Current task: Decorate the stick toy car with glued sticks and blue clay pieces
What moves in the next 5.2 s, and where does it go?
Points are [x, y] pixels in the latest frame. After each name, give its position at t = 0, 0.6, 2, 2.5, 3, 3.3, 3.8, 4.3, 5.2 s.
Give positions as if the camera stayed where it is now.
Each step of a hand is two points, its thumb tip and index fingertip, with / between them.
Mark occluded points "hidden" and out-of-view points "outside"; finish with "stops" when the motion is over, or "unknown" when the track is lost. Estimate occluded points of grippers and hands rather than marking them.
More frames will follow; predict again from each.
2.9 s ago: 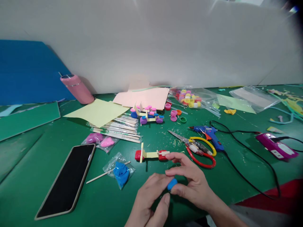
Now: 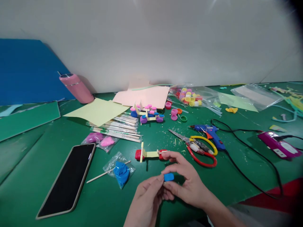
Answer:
left hand: [166, 176]/[171, 185] [163, 171]/[168, 185] [168, 180]/[172, 187] [164, 176]/[170, 182] [165, 177]/[170, 186] [164, 178]/[169, 185] [161, 173]/[168, 182] [160, 171]/[168, 177] [167, 177]/[169, 175]
right hand: [166, 184]/[162, 175] [169, 188]/[163, 175] [166, 191]/[160, 175] [166, 182]/[159, 171] [165, 185]/[160, 176] [165, 184]/[159, 175] [166, 181]/[161, 173] [170, 176]/[165, 170] [169, 181]/[162, 172]

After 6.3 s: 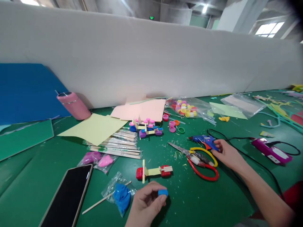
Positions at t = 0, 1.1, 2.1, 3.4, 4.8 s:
small blue clay piece: [163, 193] [167, 198] [164, 192] stops
blue hot glue gun: [207, 141] [210, 155] [196, 164] [193, 163] [195, 165]
right hand: [212, 149]/[213, 145] [212, 169]/[218, 177] [201, 181]/[199, 180] [199, 179]/[197, 178] [200, 182]/[198, 181]

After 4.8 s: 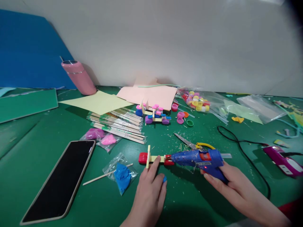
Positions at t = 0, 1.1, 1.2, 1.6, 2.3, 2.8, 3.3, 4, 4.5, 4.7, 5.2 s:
small blue clay piece: [165, 179] [168, 184] [171, 185] [176, 185] [175, 155] [173, 153] [166, 156] stops
blue hot glue gun: [205, 160] [223, 140] stops
left hand: [162, 181]/[165, 180] [168, 188]/[172, 182] [173, 188]/[175, 185] [183, 184]/[180, 188] [167, 181]/[169, 167] [165, 180]/[168, 170] [164, 181]/[164, 164] stops
right hand: [207, 177]/[204, 176] [229, 144]/[224, 145] [229, 144]/[226, 146] [193, 185]/[188, 165] [174, 159]/[171, 152] [171, 157]/[168, 151] [165, 161]/[162, 154] [165, 161]/[161, 155] [164, 163]/[160, 149] [165, 161]/[161, 155] [166, 161]/[160, 156]

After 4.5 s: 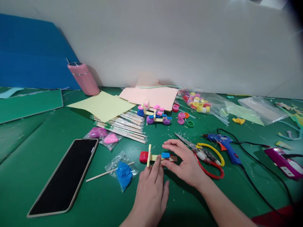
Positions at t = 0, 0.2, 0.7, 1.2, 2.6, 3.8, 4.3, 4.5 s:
left hand: [165, 180]/[163, 163] [165, 180]/[163, 162] [165, 179]/[163, 162] [165, 180]/[163, 162] [162, 170]/[165, 154] [159, 168]/[161, 153] [165, 167]/[163, 155] [165, 167]/[162, 154]
right hand: [165, 162]/[161, 148] [165, 160]/[161, 154] [166, 159]/[161, 155] [166, 159]/[161, 155] [166, 160]/[164, 153] [166, 161]/[165, 150] stops

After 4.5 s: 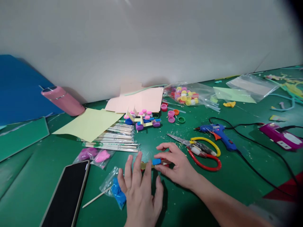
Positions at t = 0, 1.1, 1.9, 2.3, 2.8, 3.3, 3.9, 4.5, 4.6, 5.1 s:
right hand: [158, 168]/[153, 159] [156, 169]/[151, 162] [160, 167]/[155, 159] [160, 166]/[155, 160] [171, 176]/[164, 158] [168, 183]/[163, 161] [168, 181]/[161, 163] [169, 177]/[163, 159] [166, 172]/[162, 155] [160, 166]/[153, 160]

